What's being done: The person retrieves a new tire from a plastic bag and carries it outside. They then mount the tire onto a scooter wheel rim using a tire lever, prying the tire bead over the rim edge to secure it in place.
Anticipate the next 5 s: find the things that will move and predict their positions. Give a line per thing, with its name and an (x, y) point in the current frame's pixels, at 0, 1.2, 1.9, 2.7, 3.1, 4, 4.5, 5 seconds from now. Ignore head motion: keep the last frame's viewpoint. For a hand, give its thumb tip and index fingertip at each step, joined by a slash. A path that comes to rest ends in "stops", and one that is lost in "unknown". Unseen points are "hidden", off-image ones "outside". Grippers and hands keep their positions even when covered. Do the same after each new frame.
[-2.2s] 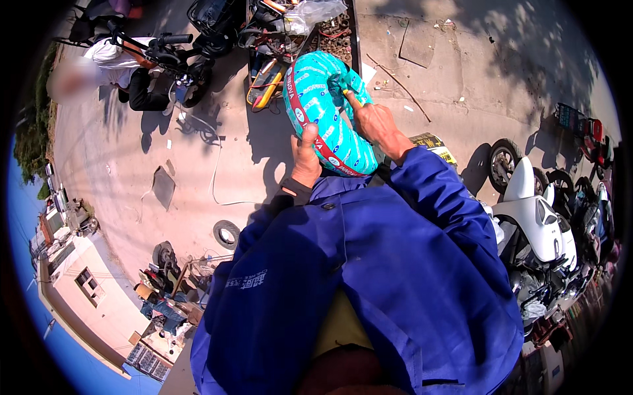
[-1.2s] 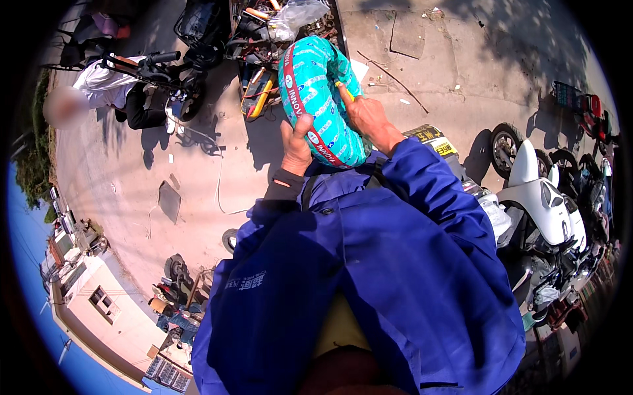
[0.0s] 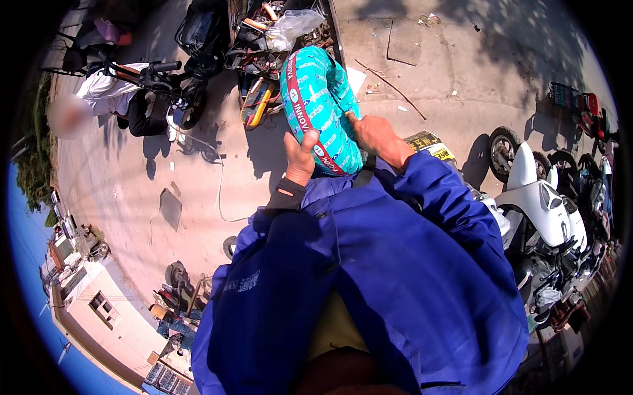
black scooter tire: (322, 111) (314, 107) (317, 110) (318, 105) (319, 108) (317, 113) (317, 117) (312, 103)
yellow utility knife: (351, 118) (337, 101) (341, 103) (337, 94) (340, 114) (347, 115) (349, 123) (344, 96)
left hand: (311, 132)/(311, 113) (292, 123)/(300, 103) (307, 133)/(311, 111) (323, 155)/(313, 121) (290, 127)/(303, 109) (309, 142)/(305, 118) (314, 150)/(311, 125) (294, 110)/(302, 96)
right hand: (358, 127)/(351, 108) (345, 116)/(334, 91) (348, 117)/(340, 96) (340, 115)/(338, 95) (346, 125)/(343, 111) (351, 127)/(345, 107) (353, 132)/(350, 121) (351, 123)/(345, 101)

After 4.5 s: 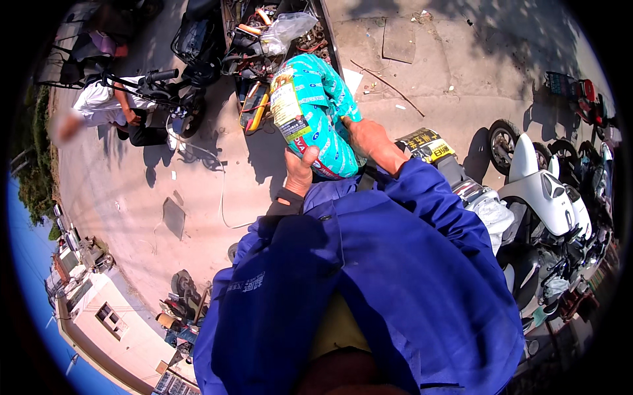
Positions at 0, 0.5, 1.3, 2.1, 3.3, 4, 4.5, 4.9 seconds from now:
black scooter tire: (315, 117) (309, 103) (305, 116) (303, 106) (312, 112) (314, 108) (321, 111) (320, 96)
teal plastic tire wrapper: (314, 117) (308, 103) (303, 116) (302, 106) (310, 112) (311, 108) (319, 111) (317, 96)
yellow utility knife: (347, 121) (341, 94) (328, 110) (327, 101) (333, 114) (337, 106) (345, 122) (340, 93)
left hand: (314, 149)/(309, 125) (292, 111)/(299, 97) (291, 142)/(292, 119) (267, 116)/(280, 99) (287, 100)/(299, 95) (297, 136)/(295, 112) (278, 99)/(299, 92) (306, 116)/(303, 97)
right hand: (352, 131)/(348, 120) (350, 121)/(343, 100) (338, 125)/(325, 102) (336, 114)/(326, 93) (339, 124)/(332, 106) (344, 120)/(340, 104) (354, 135)/(344, 117) (344, 107)/(342, 89)

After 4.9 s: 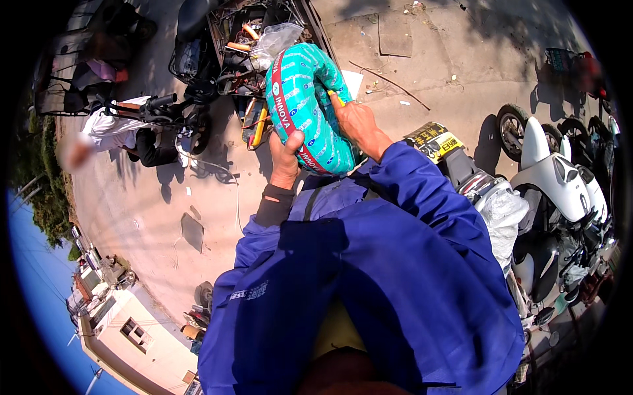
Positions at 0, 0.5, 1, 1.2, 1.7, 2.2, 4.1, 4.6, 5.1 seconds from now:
black scooter tire: (312, 109) (312, 119) (313, 119) (317, 120) (318, 124) (318, 127) (302, 115) (307, 126) (344, 158)
teal plastic tire wrapper: (309, 109) (310, 120) (310, 119) (315, 120) (316, 124) (316, 127) (297, 115) (303, 125) (340, 158)
yellow utility knife: (335, 100) (342, 117) (345, 112) (349, 122) (347, 124) (351, 139) (266, 30) stops
left hand: (298, 132)/(297, 110) (312, 157)/(299, 129) (317, 162)/(299, 132) (324, 166)/(299, 132) (330, 171)/(304, 136) (330, 176)/(303, 138) (300, 141)/(277, 133) (299, 139)/(292, 140) (289, 159)/(298, 144)
right hand: (341, 113)/(337, 95) (351, 132)/(345, 110) (352, 129)/(345, 106) (357, 139)/(349, 116) (353, 139)/(347, 118) (357, 150)/(350, 134) (328, 112)/(324, 109) (321, 116)/(327, 91) (371, 120)/(349, 108)

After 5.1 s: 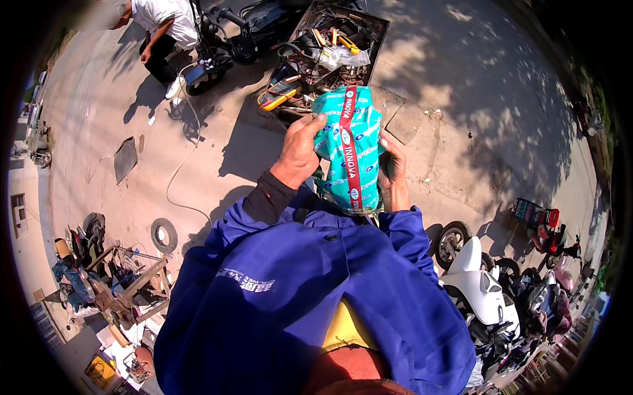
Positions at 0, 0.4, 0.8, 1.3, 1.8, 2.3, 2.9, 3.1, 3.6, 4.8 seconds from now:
black scooter tire: (351, 149) (356, 158) (370, 153) (372, 159) (395, 162) (445, 222) (467, 345) (457, 328) (455, 289) (437, 281)
teal plastic tire wrapper: (349, 147) (352, 155) (364, 149) (367, 151) (347, 142) (376, 132) (389, 187) (399, 171) (452, 194) (452, 194)
left hand: (325, 115)/(336, 111) (331, 128)/(337, 126) (342, 125)/(355, 120) (361, 134)/(364, 130) (350, 102)/(352, 104) (352, 82)/(352, 84) (390, 166)/(391, 165) (413, 181)/(413, 180) (449, 250)/(471, 256) (446, 226)/(472, 206)
right hand: (384, 139)/(372, 125) (370, 161)/(382, 130) (385, 173)/(403, 135) (384, 166)/(379, 157) (407, 177)/(387, 164) (460, 302)/(457, 259) (426, 384)/(449, 360) (423, 384)/(447, 361) (434, 351)/(446, 325) (424, 334)/(440, 320)

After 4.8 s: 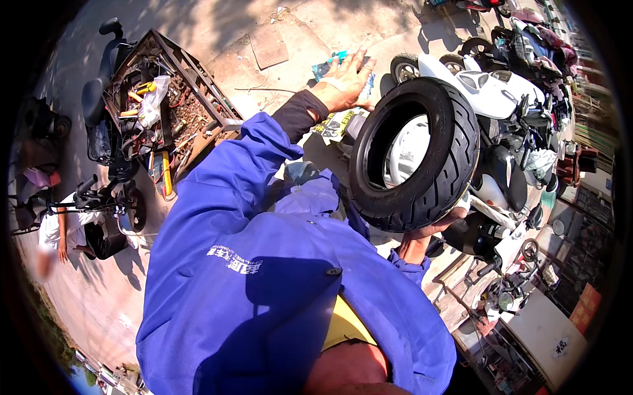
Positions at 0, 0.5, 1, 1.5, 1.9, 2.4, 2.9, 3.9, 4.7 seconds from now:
black scooter tire: (414, 154) (394, 150) (366, 153) (416, 164) (372, 155) (377, 152) (408, 143) (201, 324) (161, 340)
left hand: (370, 99)/(370, 59) (375, 191)/(386, 185) (366, 195)/(367, 175) (402, 134)/(408, 101) (411, 121)/(399, 108) (398, 119)/(387, 104) (335, 103)/(304, 57) (234, 371)/(206, 355) (186, 344)/(193, 348)
right hand: (449, 212)/(453, 183) (418, 227)/(394, 179) (396, 223)/(380, 177) (459, 201)/(463, 182) (411, 199)/(398, 179) (442, 181)/(440, 156) (445, 149)/(420, 126) (196, 264)/(182, 236) (142, 338)/(119, 320)

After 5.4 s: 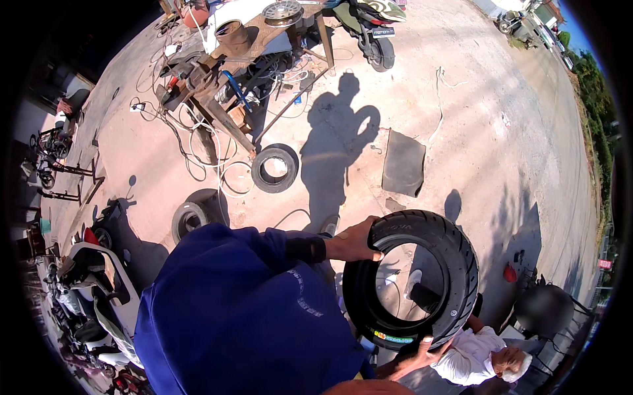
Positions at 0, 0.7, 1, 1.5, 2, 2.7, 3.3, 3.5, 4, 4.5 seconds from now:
black scooter tire: (410, 280) (421, 87) (379, 28) (303, 8) (276, 15) (273, 18) (271, 18) (271, 18) (275, 20) (278, 23)
left hand: (381, 257)/(380, 222) (394, 82)/(368, 71) (359, 36)/(329, 41) (286, 15)/(266, 32) (262, 20)/(246, 39) (254, 29)/(239, 43) (253, 28)/(239, 40) (248, 28)/(242, 39) (247, 73)/(239, 82) (248, 76)/(245, 84)
right hand: (430, 335)/(453, 331) (469, 98)/(475, 103) (410, 18)/(409, 17) outside outside (280, 4)/outside (277, 3)/outside (277, 3)/outside (282, 0)/outside (282, 2)/outside

